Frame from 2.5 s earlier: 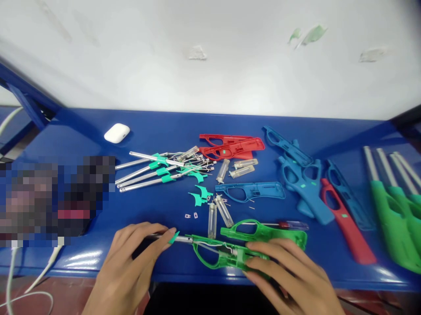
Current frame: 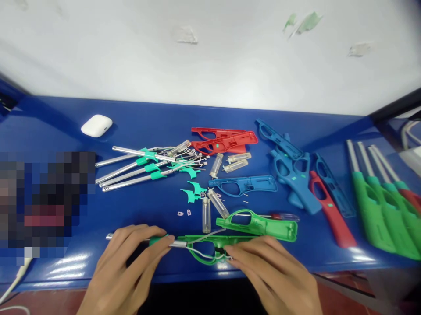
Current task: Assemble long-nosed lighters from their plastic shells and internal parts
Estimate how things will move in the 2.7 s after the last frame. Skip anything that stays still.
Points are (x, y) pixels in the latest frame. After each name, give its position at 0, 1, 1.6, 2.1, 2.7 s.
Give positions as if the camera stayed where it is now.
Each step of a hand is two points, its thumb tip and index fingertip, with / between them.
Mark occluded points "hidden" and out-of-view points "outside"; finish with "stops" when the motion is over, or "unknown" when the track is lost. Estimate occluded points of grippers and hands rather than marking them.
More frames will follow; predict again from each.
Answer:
left hand: (154, 248)/(171, 240) (150, 250)/(176, 236) (143, 254)/(176, 234) (145, 250)/(175, 234) (146, 251)/(176, 234)
right hand: (247, 262)/(230, 257) (238, 253)/(227, 245) (238, 254)/(227, 249) (237, 252)/(224, 248) (237, 253)/(224, 246)

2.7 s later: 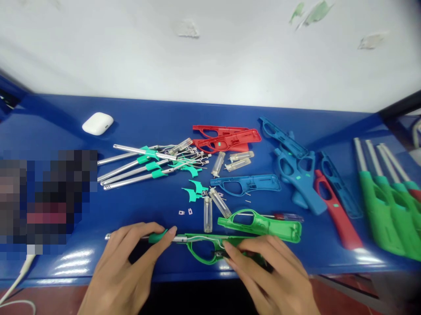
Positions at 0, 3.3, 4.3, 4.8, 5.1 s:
green lighter shell base half: (218, 248) (224, 244) stops
teal plastic trigger: (190, 194) (210, 251) stops
left hand: (147, 249)/(177, 233) (192, 290)/(204, 246) (175, 256)/(201, 245) (179, 277)/(201, 246) unknown

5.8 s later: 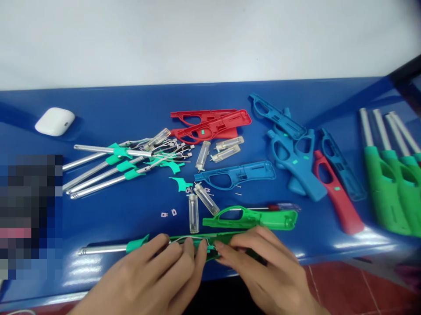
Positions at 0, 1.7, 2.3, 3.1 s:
green lighter shell base half: (214, 243) (208, 250) stops
green lighter shell cover half: (251, 219) (247, 220) (278, 223) (278, 223)
metal nozzle tube with teal collar and wires: (137, 246) hidden (151, 249) (151, 249)
clear plastic fuel tank: (208, 200) (208, 200) (203, 197) (206, 236)
small pale pink clip: (164, 214) (164, 214) (163, 214) (171, 235)
right hand: (236, 251)/(217, 248) (275, 235)/(265, 216) (205, 204)/(211, 202) (206, 250)/(197, 227)

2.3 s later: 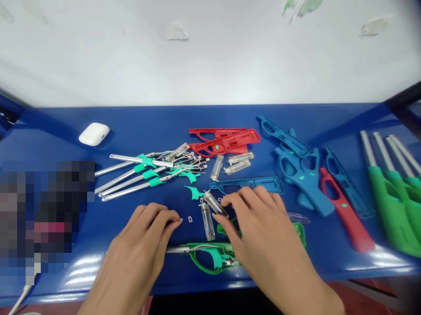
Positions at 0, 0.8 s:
clear plastic fuel tank: (216, 206) (223, 241)
small pale pink clip: (180, 220) (191, 238)
left hand: (174, 222)/(179, 221) (179, 242)/(184, 249)
right hand: (219, 212)/(224, 211) (225, 253)/(216, 231)

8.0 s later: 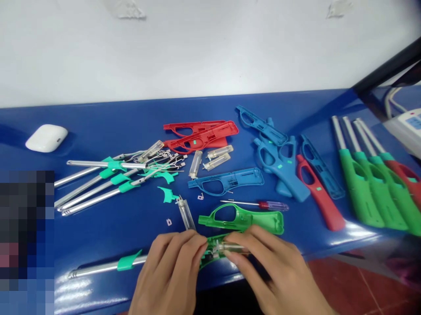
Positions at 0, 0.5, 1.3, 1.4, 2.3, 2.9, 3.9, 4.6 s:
left hand: (193, 251)/(208, 246) (179, 257)/(203, 245) (182, 259)/(204, 246) (185, 257)/(205, 246) (184, 257)/(203, 244) (181, 262)/(191, 247) (188, 269)/(199, 258) (180, 270)/(189, 257)
right hand: (238, 252)/(225, 250) (233, 247)/(222, 244) (231, 247)/(218, 241) (227, 248)/(216, 240) (231, 248)/(220, 229) (237, 250)/(225, 242) (248, 248)/(228, 252) (280, 236)/(264, 223)

